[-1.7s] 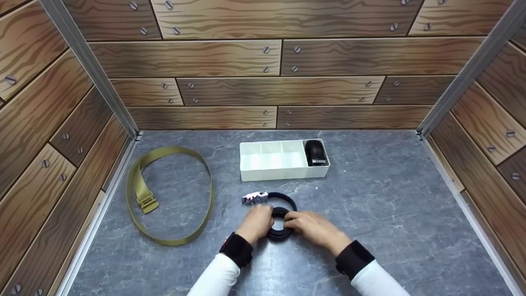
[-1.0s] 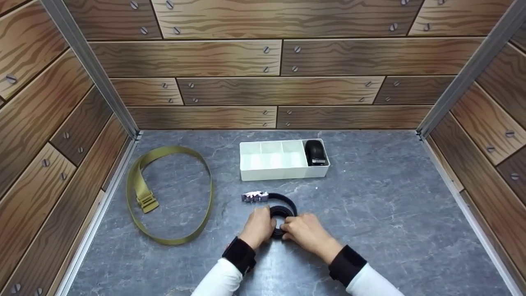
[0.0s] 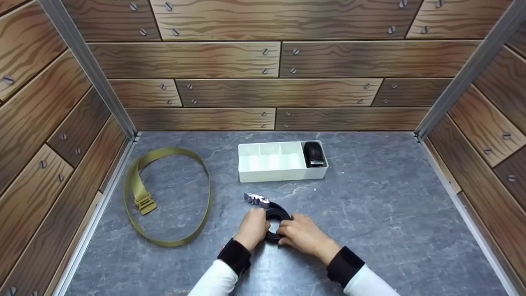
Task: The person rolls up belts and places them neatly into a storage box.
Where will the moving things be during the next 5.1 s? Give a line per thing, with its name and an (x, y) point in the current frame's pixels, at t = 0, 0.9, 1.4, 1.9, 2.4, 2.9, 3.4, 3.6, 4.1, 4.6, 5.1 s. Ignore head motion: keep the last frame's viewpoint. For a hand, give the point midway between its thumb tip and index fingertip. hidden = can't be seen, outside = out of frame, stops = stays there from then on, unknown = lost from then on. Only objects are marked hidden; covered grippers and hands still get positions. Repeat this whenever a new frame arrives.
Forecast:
black leather belt with silver buckle: (275, 220) (277, 225) (278, 224) (282, 216) (282, 206) (279, 193) (280, 192) (282, 195) (288, 200) (295, 187) (297, 165)
left hand: (272, 224) (272, 225) (277, 218) (285, 219) (282, 206) (273, 192) (274, 189) (275, 192) (278, 195) (264, 184) (264, 187)
right hand: (286, 241) (289, 241) (290, 239) (292, 221) (292, 202) (296, 191) (296, 190) (296, 193) (298, 194) (304, 183) (308, 163)

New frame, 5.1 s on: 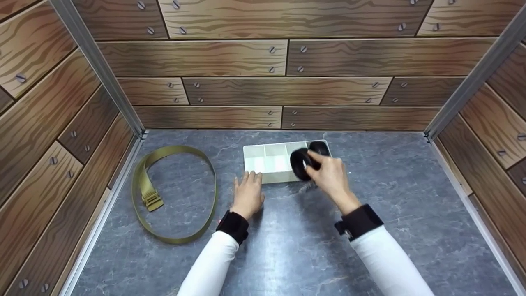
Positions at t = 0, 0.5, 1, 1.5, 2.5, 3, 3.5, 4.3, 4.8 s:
black leather belt with silver buckle: (303, 164) (300, 143) (301, 151) stops
olive green canvas belt: (174, 194) (174, 194) (174, 194) (174, 194) (174, 194) (174, 194) (174, 194) (218, 197) (264, 214)
left hand: (270, 186) (269, 189) (270, 193) (271, 195) (271, 196) (269, 189) (226, 201) (276, 236) (265, 237)
right hand: (314, 162) (309, 142) (308, 151) (306, 157) (310, 185) (311, 182) (312, 179) (287, 232) (342, 224)

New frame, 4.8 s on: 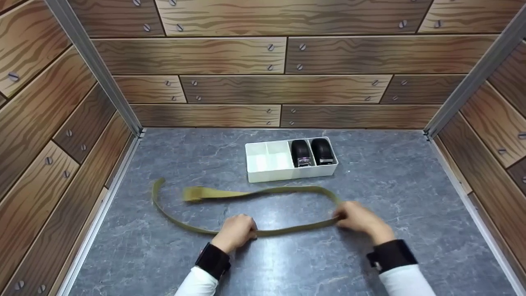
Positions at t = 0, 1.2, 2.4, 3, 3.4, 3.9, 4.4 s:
olive green canvas belt: (263, 214) (303, 230) (328, 232) (332, 225) (329, 226) (351, 224) (327, 223)
left hand: (264, 237) (260, 238) (268, 238) (264, 236) (268, 234) (281, 233) (252, 228)
right hand: (341, 224) (387, 200) (408, 189) (415, 188) unknown

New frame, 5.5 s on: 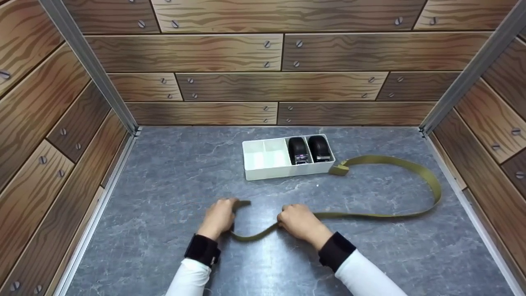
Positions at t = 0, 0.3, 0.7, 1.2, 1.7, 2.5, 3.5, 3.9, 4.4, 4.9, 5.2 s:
olive green canvas belt: (345, 215) (349, 210) (351, 204) (350, 204) (353, 204) (361, 198) (362, 202) stops
left hand: (243, 210) (252, 217) (264, 217) (266, 211) (268, 217) (268, 223) (272, 230) (275, 224) stops
right hand: (287, 225) (284, 218) (279, 218) (275, 219) (277, 220) (292, 211) (290, 206) (283, 216) (276, 217) (276, 220) (276, 221)

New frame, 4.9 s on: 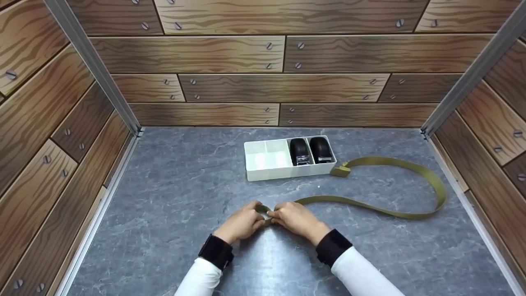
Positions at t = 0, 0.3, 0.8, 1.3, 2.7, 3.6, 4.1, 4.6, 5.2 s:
olive green canvas belt: (366, 205) (366, 205) (365, 206) (365, 204) (362, 206) (361, 208) (360, 209) (358, 208) (356, 210)
left hand: (272, 226) (272, 226) (271, 225) (268, 226) (266, 218) stops

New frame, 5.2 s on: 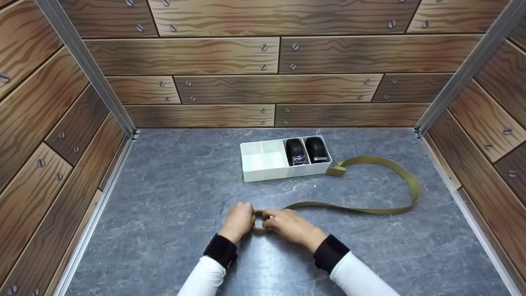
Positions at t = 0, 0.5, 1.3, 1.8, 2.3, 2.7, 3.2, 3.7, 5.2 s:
olive green canvas belt: (352, 209) (350, 208) (348, 210) (348, 210) (345, 210) (343, 208) (341, 206) (338, 207) (335, 207)

